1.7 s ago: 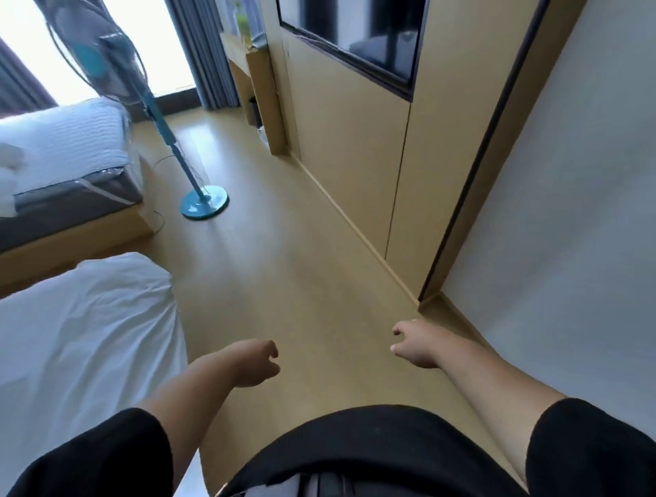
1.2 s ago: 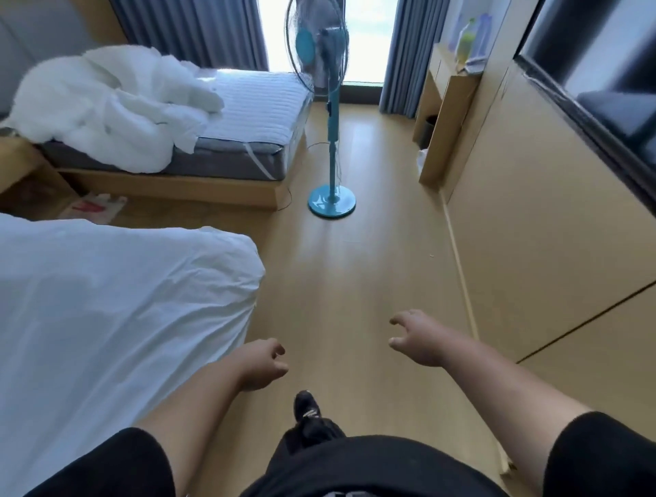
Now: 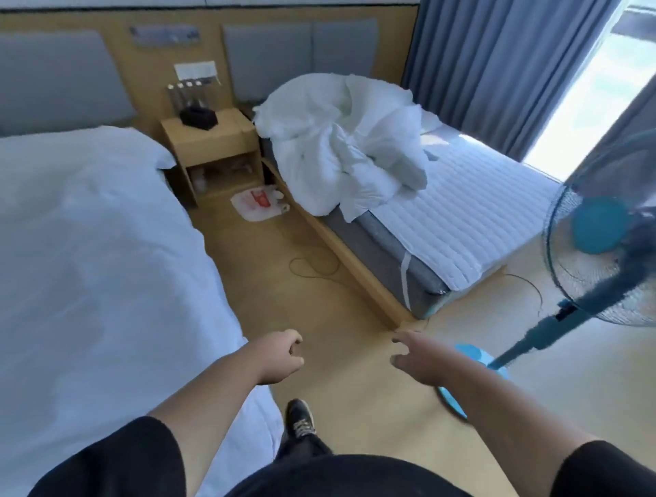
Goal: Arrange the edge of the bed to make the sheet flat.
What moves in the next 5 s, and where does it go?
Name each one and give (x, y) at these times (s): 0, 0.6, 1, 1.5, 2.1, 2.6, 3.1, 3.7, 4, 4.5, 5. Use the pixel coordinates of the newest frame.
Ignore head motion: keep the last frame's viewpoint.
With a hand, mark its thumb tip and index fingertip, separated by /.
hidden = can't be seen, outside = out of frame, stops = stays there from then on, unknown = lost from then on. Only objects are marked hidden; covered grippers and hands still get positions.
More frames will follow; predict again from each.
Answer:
white bed sheet (spread duvet): (92, 287) (92, 287) (92, 287) (92, 287) (92, 287) (92, 287) (47, 126) (109, 115) (106, 150) (71, 151) (16, 153)
left hand: (302, 358)/(300, 340) (269, 206)/(271, 204) (230, 154)/(226, 156) (167, 137)/(163, 142) (117, 118)/(117, 123) (106, 118)/(107, 124) (115, 128)/(118, 128) (100, 98)/(101, 102) (104, 112)/(100, 112) (114, 152)/(91, 151) (65, 152)/(55, 156)
right hand: (392, 357)/(394, 338) (322, 202)/(324, 198) (276, 148)/(275, 147) (199, 126)/(196, 130) (161, 111)/(166, 118) (134, 118)/(138, 124) (137, 133)/(139, 143) (129, 102)/(134, 104) (145, 118)/(147, 120) (130, 134)/(136, 137) (58, 148)/(50, 147)

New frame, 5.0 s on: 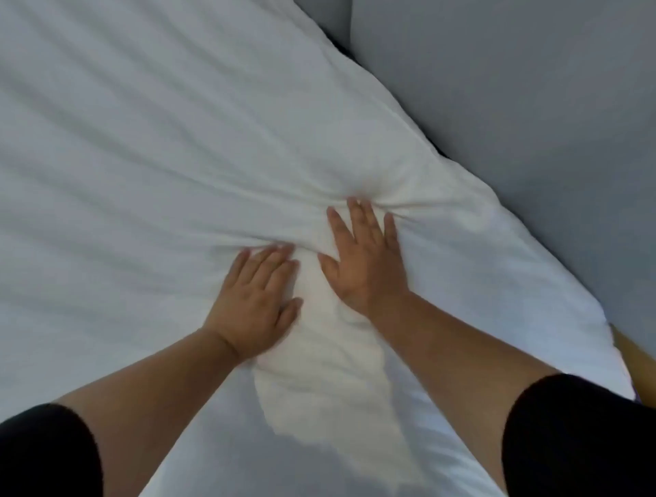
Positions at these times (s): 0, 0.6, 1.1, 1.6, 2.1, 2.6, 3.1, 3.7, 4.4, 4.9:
white bed sheet (spread duvet): (205, 205) (117, 101) (132, 106) (167, 135) (147, 273) (226, 336) (158, 446) outside outside outside
left hand: (301, 298)/(291, 261) (220, 213)/(199, 190) (218, 212)/(197, 189) (218, 208)/(193, 180) (320, 379)/(258, 329) outside outside outside outside outside
right hand: (324, 252)/(335, 212) (225, 136)/(214, 88) (271, 64)/(294, 45) (349, 180)/(397, 148) (331, 266)/(347, 218) (582, 411)/(604, 386) outside outside outside outside

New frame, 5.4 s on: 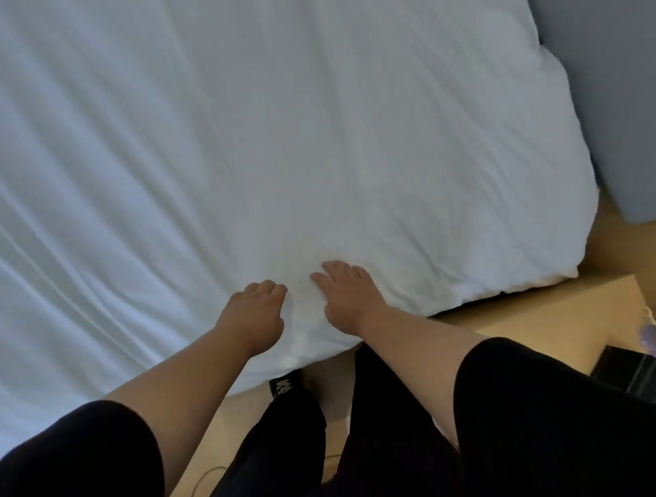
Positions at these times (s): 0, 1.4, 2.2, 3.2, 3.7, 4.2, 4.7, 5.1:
white bed sheet (spread duvet): (266, 164) (137, 71) (137, 71) (137, 71) (137, 71) outside outside outside
left hand: (274, 312)/(283, 286) (334, 257)/(321, 232) outside outside outside outside outside outside
right hand: (333, 296)/(314, 269) (470, 187)/(450, 169) outside outside outside outside outside outside

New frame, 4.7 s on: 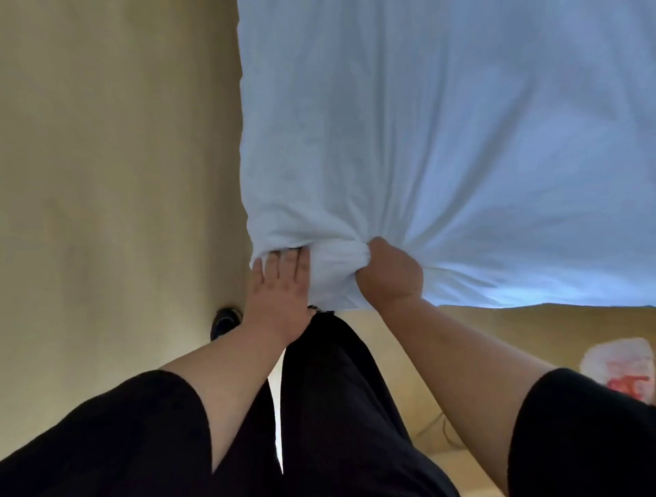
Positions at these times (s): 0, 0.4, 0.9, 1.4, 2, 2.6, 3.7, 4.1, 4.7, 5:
white bed sheet (spread duvet): (451, 133) (504, 105) (482, 145) (489, 64) (489, 64) (617, 198) outside outside (619, 166) (541, 191)
left hand: (313, 309)/(296, 247) (266, 329)/(272, 324) (215, 371)/(229, 343) (362, 353)/(363, 331) (641, 385)/(627, 382) (544, 295)/(558, 270) (607, 323)/(597, 309) (536, 312)/(542, 293) (546, 296)/(534, 301) (416, 342)/(410, 358)
right hand: (369, 266)/(372, 260) (386, 328)/(384, 326) (321, 364)/(317, 333) (476, 430)/(464, 391) outside (591, 309)/(570, 306) outside (641, 321)/(640, 339) (556, 323)/(535, 315) (526, 330)/(515, 324)

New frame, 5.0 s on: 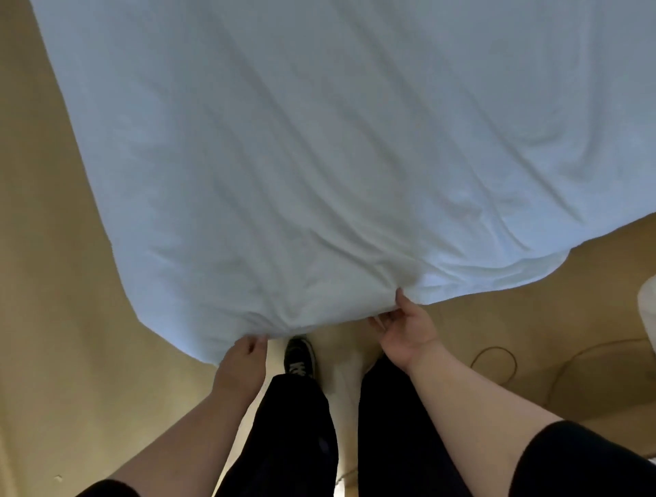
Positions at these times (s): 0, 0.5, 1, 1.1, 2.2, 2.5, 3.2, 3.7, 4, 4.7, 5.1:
white bed sheet (spread duvet): (338, 143) (266, 239) (201, 268) (207, 271) (329, 163) (395, 136) outside outside outside outside outside
left hand: (261, 335)/(264, 352) (201, 361)/(239, 349) (109, 407)/(128, 392) (147, 429)/(155, 427) (243, 338)/(245, 299) (302, 316)/(279, 281) (503, 164)/(479, 149) (626, 86)/(595, 77) outside outside outside
right hand: (393, 290)/(384, 287) (343, 328)/(334, 328) (331, 369)/(340, 388) (327, 388)/(336, 403) (271, 281)/(259, 255) (510, 264)/(529, 246) (647, 151)/(651, 120) outside outside outside outside

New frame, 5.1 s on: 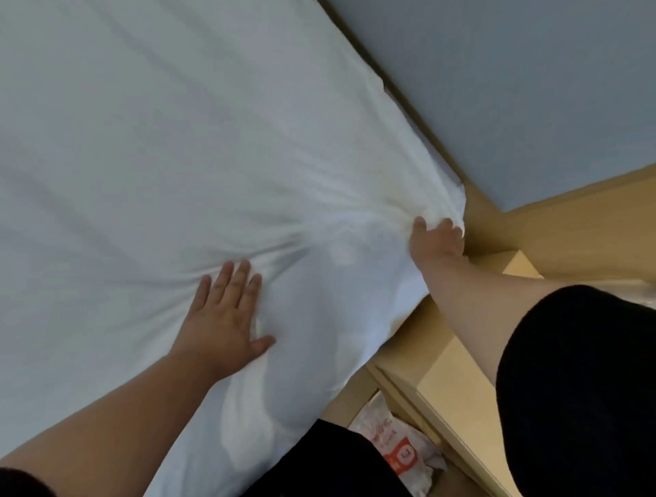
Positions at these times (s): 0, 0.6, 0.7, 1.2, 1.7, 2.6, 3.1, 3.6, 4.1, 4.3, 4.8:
white bed sheet (spread duvet): (174, 184) (297, 156) (303, 142) (329, 216) (325, 202) (292, 137) (111, 267) outside stops
left hand: (268, 338)/(245, 283) (335, 237)/(321, 204) (360, 223)/(352, 193) (380, 177)/(374, 153) (390, 145)/(389, 127) (383, 181)/(384, 137) (210, 402)/(178, 367) outside unknown
right hand: (425, 218)/(447, 217) (432, 195)/(433, 189) (443, 202)/(443, 203) (432, 270)/(426, 249) (453, 230)/(457, 243) (469, 236)/(482, 245) (325, 265)/(317, 230) outside unknown

